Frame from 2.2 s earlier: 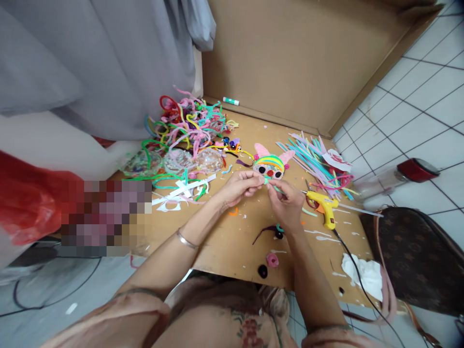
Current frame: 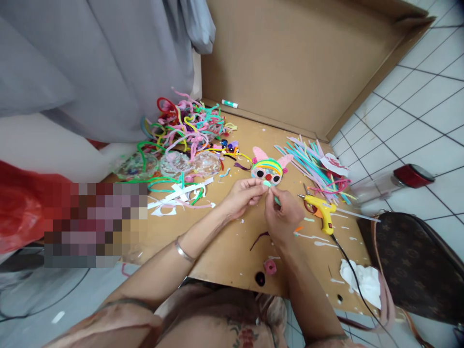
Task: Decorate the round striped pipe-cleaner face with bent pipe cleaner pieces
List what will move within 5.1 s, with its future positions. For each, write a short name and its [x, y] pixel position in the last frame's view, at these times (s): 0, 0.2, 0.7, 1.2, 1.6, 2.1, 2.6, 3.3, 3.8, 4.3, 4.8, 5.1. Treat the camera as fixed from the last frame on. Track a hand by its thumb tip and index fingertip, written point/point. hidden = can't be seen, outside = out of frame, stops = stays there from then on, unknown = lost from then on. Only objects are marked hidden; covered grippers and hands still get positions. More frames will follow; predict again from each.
light green pipe cleaner: [275, 197] [272, 193] [271, 193] [280, 197] [278, 194] [273, 196] [272, 192] [267, 190] [270, 190] [263, 191] [267, 194] [275, 194]
left hand: [274, 189]/[265, 192] [273, 188]/[261, 192] [271, 186]/[261, 191] [268, 180]/[263, 186] [267, 189]/[261, 193] [270, 185]/[260, 191] [268, 186]/[259, 191] [263, 186]/[260, 191] [261, 190]/[260, 193] [260, 185]/[257, 188] [260, 192]/[261, 195] [266, 191]/[263, 194]
right hand: [272, 191]/[266, 191] [270, 193]/[267, 191] [271, 193]/[268, 192] [276, 190]/[271, 188] [271, 189]/[264, 191] [269, 190]/[263, 189] [265, 190]/[265, 190] [265, 189]/[262, 188] [265, 189]/[264, 190] [261, 190]/[258, 188] [263, 193]/[260, 193] [266, 191]/[263, 190]

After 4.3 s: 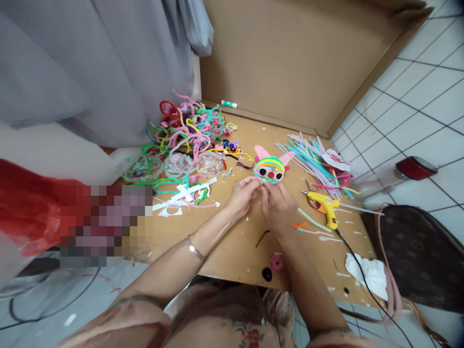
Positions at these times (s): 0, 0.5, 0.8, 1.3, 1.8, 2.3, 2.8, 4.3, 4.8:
light green pipe cleaner: [266, 189] [270, 191] [278, 191] [269, 192] [268, 193] [268, 193] [271, 192] [268, 190] [265, 193]
left hand: [264, 182]/[260, 185] [263, 189]/[264, 193] [269, 189]/[266, 192] [263, 193]/[260, 194] [259, 190]/[254, 193] [260, 190]/[259, 195] [263, 188]/[261, 191] [263, 188]/[258, 192] [263, 188]/[257, 190]

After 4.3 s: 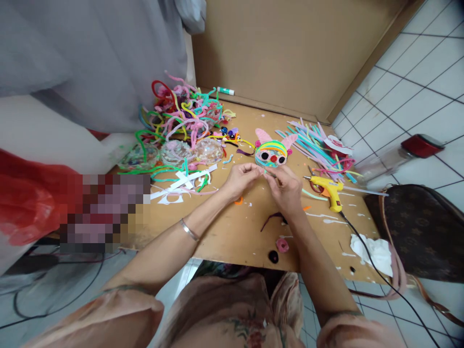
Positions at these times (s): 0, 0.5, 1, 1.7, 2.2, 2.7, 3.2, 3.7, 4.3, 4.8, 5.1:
light green pipe cleaner: [271, 174] [268, 177] [272, 176] [267, 182] [304, 207] [305, 195] [309, 194] [302, 205] [274, 181] [266, 182] [269, 178]
left hand: [267, 171]/[261, 176] [266, 171]/[260, 175] [267, 175]/[263, 178] [256, 181]/[253, 184] [257, 177]/[254, 179] [263, 178]/[257, 183] [267, 179]/[261, 182] [263, 176]/[257, 181] [267, 177]/[263, 182] [263, 180]/[256, 183] [263, 175]/[256, 177]
right hand: [266, 173]/[262, 172] [264, 175]/[261, 177] [267, 176]/[264, 177] [261, 181]/[258, 182] [258, 180]/[257, 184] [261, 179]/[261, 183] [266, 178]/[259, 179] [260, 180]/[258, 181] [265, 180]/[263, 178] [261, 182]/[256, 179] [262, 176]/[261, 175]

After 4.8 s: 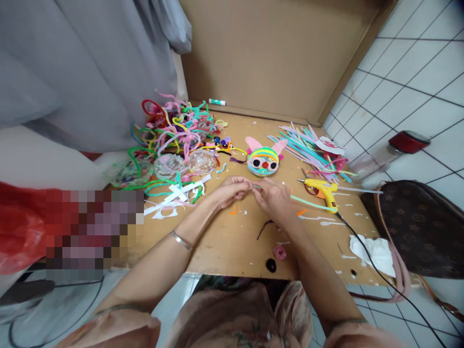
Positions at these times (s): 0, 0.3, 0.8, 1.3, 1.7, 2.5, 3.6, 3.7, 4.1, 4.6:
light green pipe cleaner: [260, 189] [261, 184] [297, 202] [263, 182] [298, 196] [263, 183] stops

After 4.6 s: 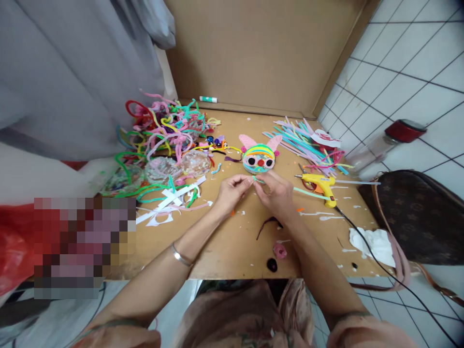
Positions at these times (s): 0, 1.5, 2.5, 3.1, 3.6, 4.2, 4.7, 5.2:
light green pipe cleaner: [261, 182] [264, 180] [270, 168] [269, 168] [261, 182] [263, 182] [260, 183] [260, 185]
left hand: [256, 178]/[253, 184] [255, 178]/[257, 184] [258, 181]/[258, 172] [256, 179]/[256, 174] [257, 179]/[251, 184] [251, 178]/[248, 180] [252, 177]/[247, 180] [253, 179]/[248, 184]
right hand: [254, 181]/[253, 181] [256, 180]/[255, 180] [264, 165]/[264, 165] [263, 167]/[263, 167] [255, 182]/[252, 181] [257, 180]/[255, 184] [252, 182]/[251, 182] [251, 183]/[251, 184]

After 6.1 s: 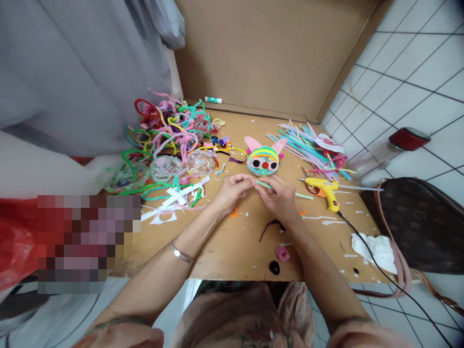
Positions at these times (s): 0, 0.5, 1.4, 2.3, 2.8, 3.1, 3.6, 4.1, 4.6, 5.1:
light green pipe cleaner: [265, 186] [266, 185] [302, 198] [296, 201] [261, 187] [262, 186] [273, 177] [275, 172] stops
right hand: [256, 185]/[255, 184] [257, 184]/[257, 185] [257, 183]/[255, 185] [254, 186]/[254, 187] [255, 186]/[255, 186] [256, 185]/[255, 184] [265, 174]/[265, 174] [269, 168]/[268, 167] stops

